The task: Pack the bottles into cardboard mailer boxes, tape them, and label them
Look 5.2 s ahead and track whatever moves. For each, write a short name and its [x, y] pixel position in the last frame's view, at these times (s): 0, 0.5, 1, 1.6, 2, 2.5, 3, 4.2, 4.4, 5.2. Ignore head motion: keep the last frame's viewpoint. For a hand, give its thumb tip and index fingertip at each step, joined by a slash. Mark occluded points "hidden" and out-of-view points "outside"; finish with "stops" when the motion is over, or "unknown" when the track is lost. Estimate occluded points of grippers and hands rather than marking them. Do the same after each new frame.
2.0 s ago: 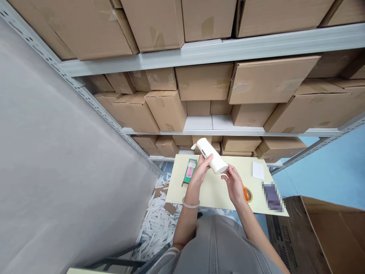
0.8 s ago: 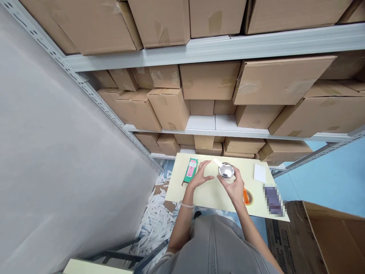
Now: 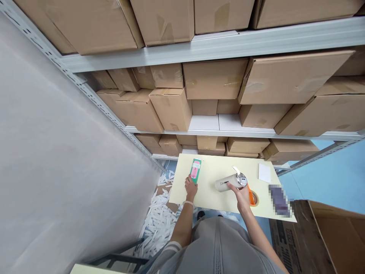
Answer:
white bottle with silver lid: [231, 182] [229, 181] [233, 182] [252, 174] [261, 174] [252, 177] [240, 178] [241, 179] [242, 179] [238, 178]
green and pink product box: [195, 170] [200, 169] [206, 168] [217, 172] [217, 170] [209, 180] [216, 181] [217, 182] [218, 182] [220, 179]
left hand: [195, 186]/[190, 175] [201, 176]/[194, 172] [200, 169]/[206, 172] [212, 189]/[208, 172] [214, 187]/[208, 171] [211, 181]/[206, 163] [220, 185]/[215, 167] [221, 191]/[214, 170] [220, 192]/[215, 171] [224, 187]/[221, 171]
right hand: [229, 183]/[236, 176] [227, 182]/[235, 176] [231, 183]/[238, 176] [251, 177]/[258, 170] [259, 177]/[270, 171] [249, 180]/[256, 173] [238, 182]/[246, 173] [238, 182]/[247, 174] [239, 182]/[248, 175] [235, 181]/[243, 173]

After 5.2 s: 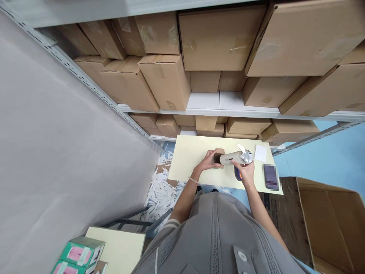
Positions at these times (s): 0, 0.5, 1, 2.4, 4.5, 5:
white bottle with silver lid: [236, 158] [220, 159] [218, 161] hidden hidden hidden
green and pink product box: [218, 158] [218, 160] [217, 162] [216, 162] [183, 144] [183, 144]
right hand: [232, 161]/[241, 153] [217, 165]/[219, 155] unknown

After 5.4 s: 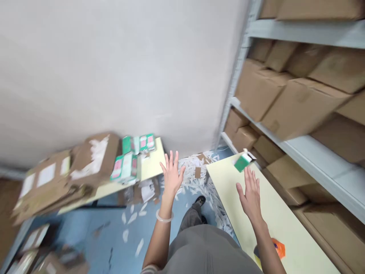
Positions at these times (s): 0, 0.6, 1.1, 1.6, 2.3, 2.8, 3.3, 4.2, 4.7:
brown cardboard mailer box: [46, 177] [46, 177] [46, 177] [46, 177] [41, 184] [50, 185] [27, 192] [92, 193] [164, 243]
left hand: [184, 166]/[177, 153] outside outside outside [22, 188]/[24, 179] [35, 172]/[42, 167] [2, 177]/[13, 176] [60, 177]/[72, 174] [150, 194]/[159, 189]
right hand: [239, 184]/[246, 169] [142, 218]/[138, 201] [77, 226]/[76, 207] [49, 208]/[45, 195] [42, 205]/[35, 194] [50, 204]/[27, 198] [26, 196]/[34, 179] [77, 213]/[103, 204] outside

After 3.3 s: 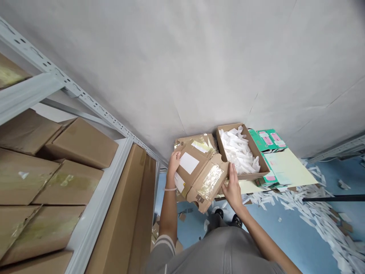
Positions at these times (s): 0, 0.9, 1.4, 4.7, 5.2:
brown cardboard mailer box: [198, 172] [344, 206] outside outside outside
left hand: [180, 153]/[182, 154] [294, 173]/[289, 169] outside outside outside
right hand: [224, 181]/[232, 164] outside unknown

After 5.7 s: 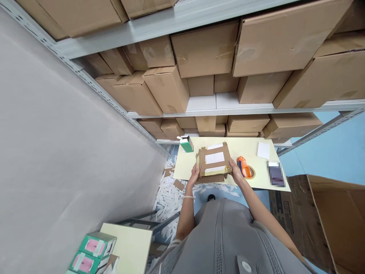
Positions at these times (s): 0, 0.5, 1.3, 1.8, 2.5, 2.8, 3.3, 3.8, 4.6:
left hand: [200, 167]/[196, 163] [201, 167]/[198, 161] [204, 167]/[203, 160] [200, 155]/[199, 156] [209, 170]/[203, 158] [208, 175]/[208, 161] [204, 163]/[206, 161] [201, 162]/[199, 148] [204, 163]/[208, 158]

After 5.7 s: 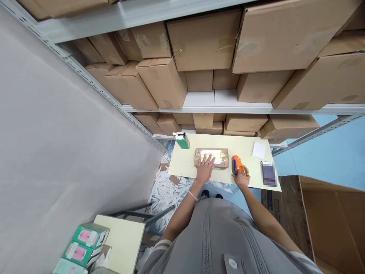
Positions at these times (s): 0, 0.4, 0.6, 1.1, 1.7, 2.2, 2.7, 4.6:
orange and blue tape dispenser: [238, 167] [241, 163] [250, 163] [222, 165] [212, 169] [218, 166] [227, 165] [201, 163]
left hand: [213, 167]/[216, 158] [213, 167]/[216, 158] [213, 167]/[216, 158] [206, 151]/[213, 154] [209, 157]/[210, 158] [204, 152]/[200, 157] [198, 148]/[196, 153] [192, 156]/[190, 158]
right hand: [233, 173]/[236, 170] [243, 168]/[243, 168] [257, 165]/[256, 167] [234, 151]/[236, 157] [229, 153]/[231, 160] [231, 150]/[238, 158] [238, 147]/[246, 156] [213, 150]/[220, 153]

